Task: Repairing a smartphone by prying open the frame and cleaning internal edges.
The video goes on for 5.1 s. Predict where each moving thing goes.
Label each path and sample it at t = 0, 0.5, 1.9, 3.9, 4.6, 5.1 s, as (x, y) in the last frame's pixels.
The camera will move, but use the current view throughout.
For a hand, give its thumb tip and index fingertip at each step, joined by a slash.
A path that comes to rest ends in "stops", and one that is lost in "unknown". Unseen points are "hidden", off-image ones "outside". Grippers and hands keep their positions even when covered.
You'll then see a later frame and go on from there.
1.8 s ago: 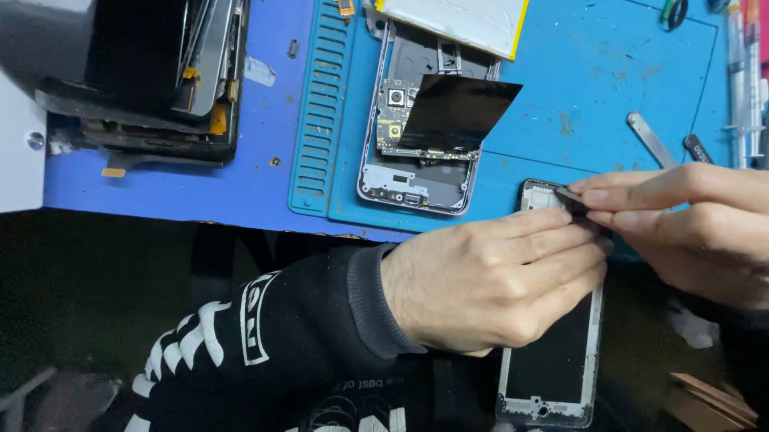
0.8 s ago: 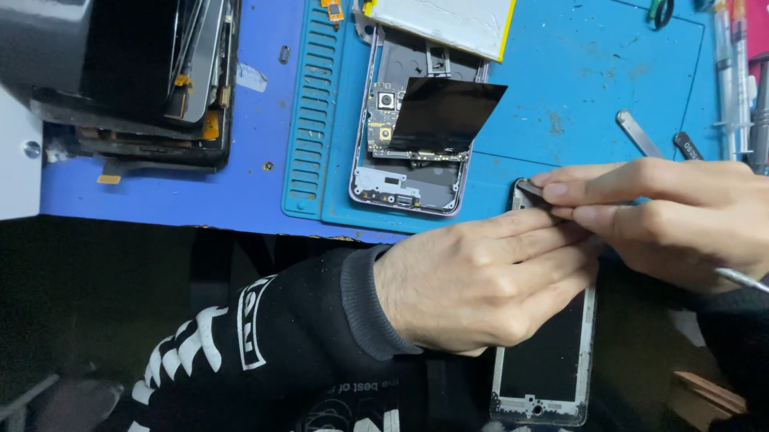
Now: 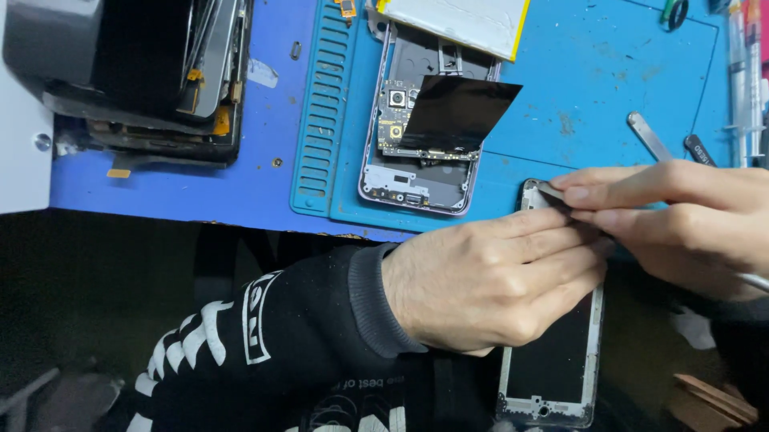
double-ended metal pry spatula: (655, 239) hidden (724, 133) (692, 212) (555, 202) (731, 196)

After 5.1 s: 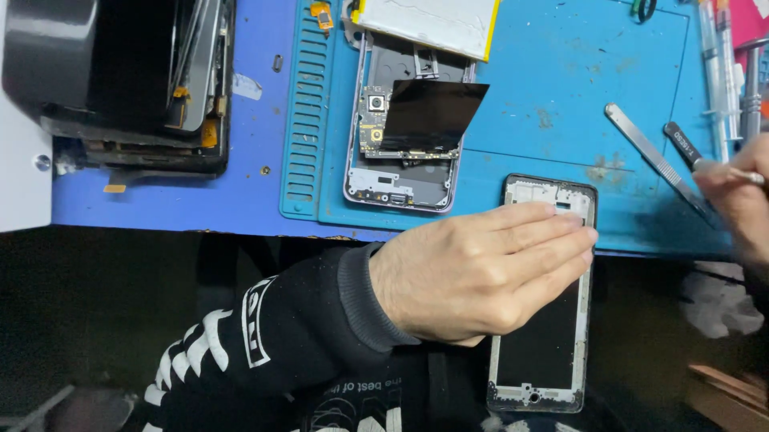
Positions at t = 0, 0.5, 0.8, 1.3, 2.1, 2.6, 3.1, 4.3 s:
double-ended metal pry spatula: (745, 175) (744, 222) (720, 238) (689, 249) (668, 231) (674, 225) (682, 226) (672, 224)
right hand: (700, 198)/(695, 207) (741, 197)/(676, 207) (661, 202)/(675, 204) (630, 229)/(640, 225) (630, 230)/(620, 221) (629, 221)/(623, 217) (626, 227)/(621, 221) (624, 219)/(622, 216)

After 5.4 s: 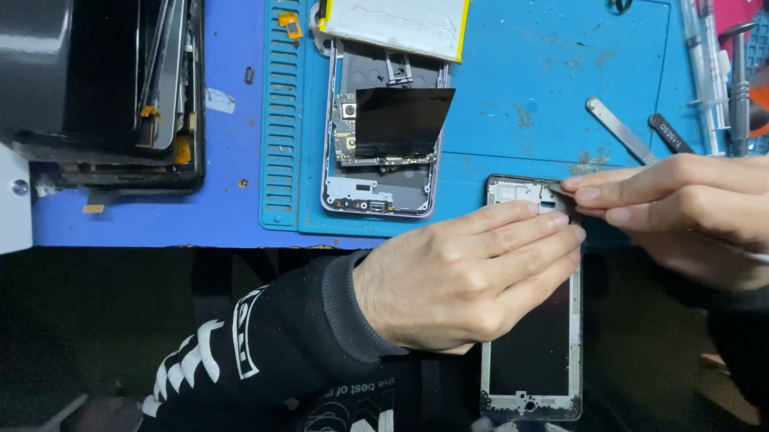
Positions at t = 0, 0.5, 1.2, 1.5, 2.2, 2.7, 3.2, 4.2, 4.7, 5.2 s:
double-ended metal pry spatula: (673, 224) (667, 215) (678, 208) (684, 205) (693, 194) (662, 188) (665, 186) (665, 202) (651, 204) (682, 214)
right hand: (620, 222)/(617, 219) (626, 214)/(620, 212) (619, 204)/(621, 205) (619, 210)/(620, 207) (610, 184)/(645, 179) (592, 177)/(629, 177) (598, 175)/(636, 175) (594, 192)/(627, 174) (579, 186)/(618, 173) (593, 196)/(622, 188)

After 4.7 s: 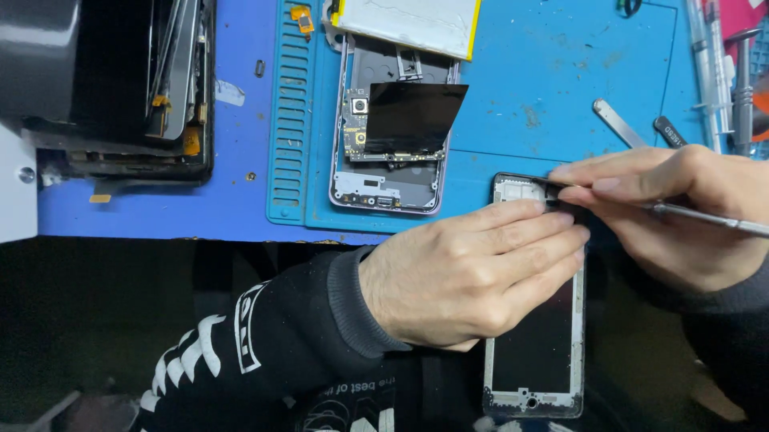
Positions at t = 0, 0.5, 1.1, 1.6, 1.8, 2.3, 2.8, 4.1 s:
double-ended metal pry spatula: (661, 208) (692, 218) (753, 192) (628, 162) (616, 184) (596, 206) outside (738, 220)
left hand: (529, 293)/(573, 248) (530, 292)/(573, 248) (529, 293)/(570, 251) (531, 293)/(577, 252) (530, 294)/(575, 251) (532, 289)/(577, 249) (535, 290)/(580, 251) (553, 302)/(586, 242)
right hand: (589, 189)/(629, 176) (602, 200)/(631, 191) (700, 169)/(689, 167) (573, 200)/(564, 172) (580, 198)/(575, 172) (594, 187)/(597, 173) (717, 173)/(712, 185) (655, 197)/(680, 192)

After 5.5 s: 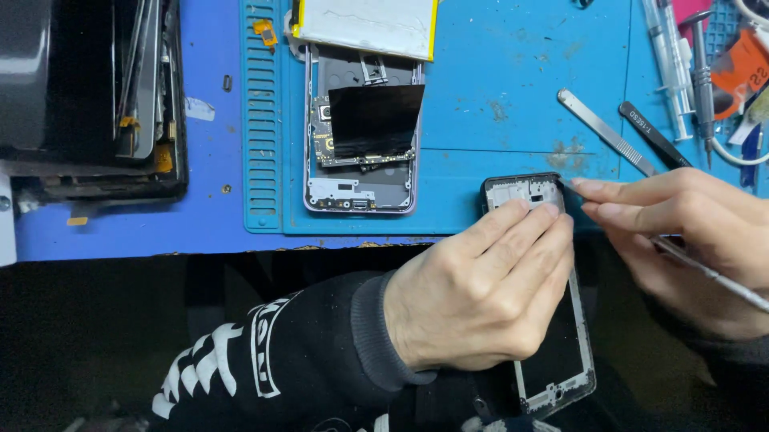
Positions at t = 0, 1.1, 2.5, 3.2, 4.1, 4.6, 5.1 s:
black and silver phone frame: (538, 292) (522, 292) (518, 294) (519, 292) (537, 295) (540, 290) (532, 293)
double-ended metal pry spatula: (667, 245) (663, 236) (617, 217) (667, 198) (719, 209) (689, 257) (746, 152)
left hand: (541, 306)/(562, 233) (513, 279)/(554, 238) (509, 286)/(546, 240) (514, 282)/(549, 238) (533, 280)/(562, 237) (540, 283)/(570, 236) (532, 278)/(566, 242)
right hand: (595, 216)/(610, 209) (621, 218)/(608, 205) (584, 208)/(566, 200) (614, 183)/(606, 184) (640, 188)/(656, 178) (590, 201)/(614, 202) (677, 175)/(689, 162)

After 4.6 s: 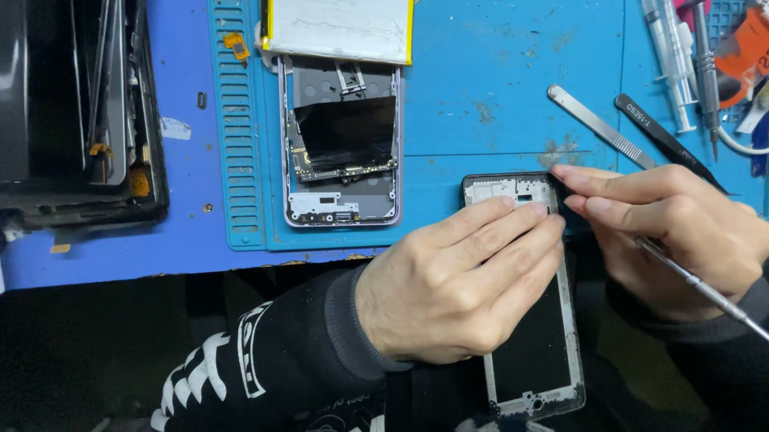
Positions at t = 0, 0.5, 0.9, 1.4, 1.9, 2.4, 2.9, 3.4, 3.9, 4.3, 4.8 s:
black and silver phone frame: (524, 294) (518, 296) (534, 307) (529, 330) (552, 311) (547, 302) (549, 298) (548, 297) (540, 294) (566, 306) (566, 297)
double-ended metal pry spatula: (667, 260) (740, 145) (588, 168) stops
silver straight tweezers: (618, 140) (618, 140) (618, 140) (613, 160) (712, 260) (629, 273) (660, 318) (650, 312) (633, 311) (655, 311) (632, 312)
left hand: (525, 287)/(553, 238) (519, 280)/(552, 244) (522, 293)/(567, 252) (498, 316)/(567, 269) (547, 309)/(578, 242) (553, 294)/(568, 243) (561, 289)/(570, 241) (559, 288)/(567, 239) (528, 332)/(554, 278) (544, 342)/(562, 290) (539, 338)/(565, 287)
right hand: (580, 199)/(602, 201) (676, 168)/(688, 154) (672, 188)/(677, 157) (639, 182)/(662, 172) (650, 209)/(689, 210) (605, 242)/(606, 219) (582, 250)/(607, 239) (575, 235)/(606, 235) (575, 235)/(593, 239) (584, 237)/(602, 235) (578, 263)/(577, 239)

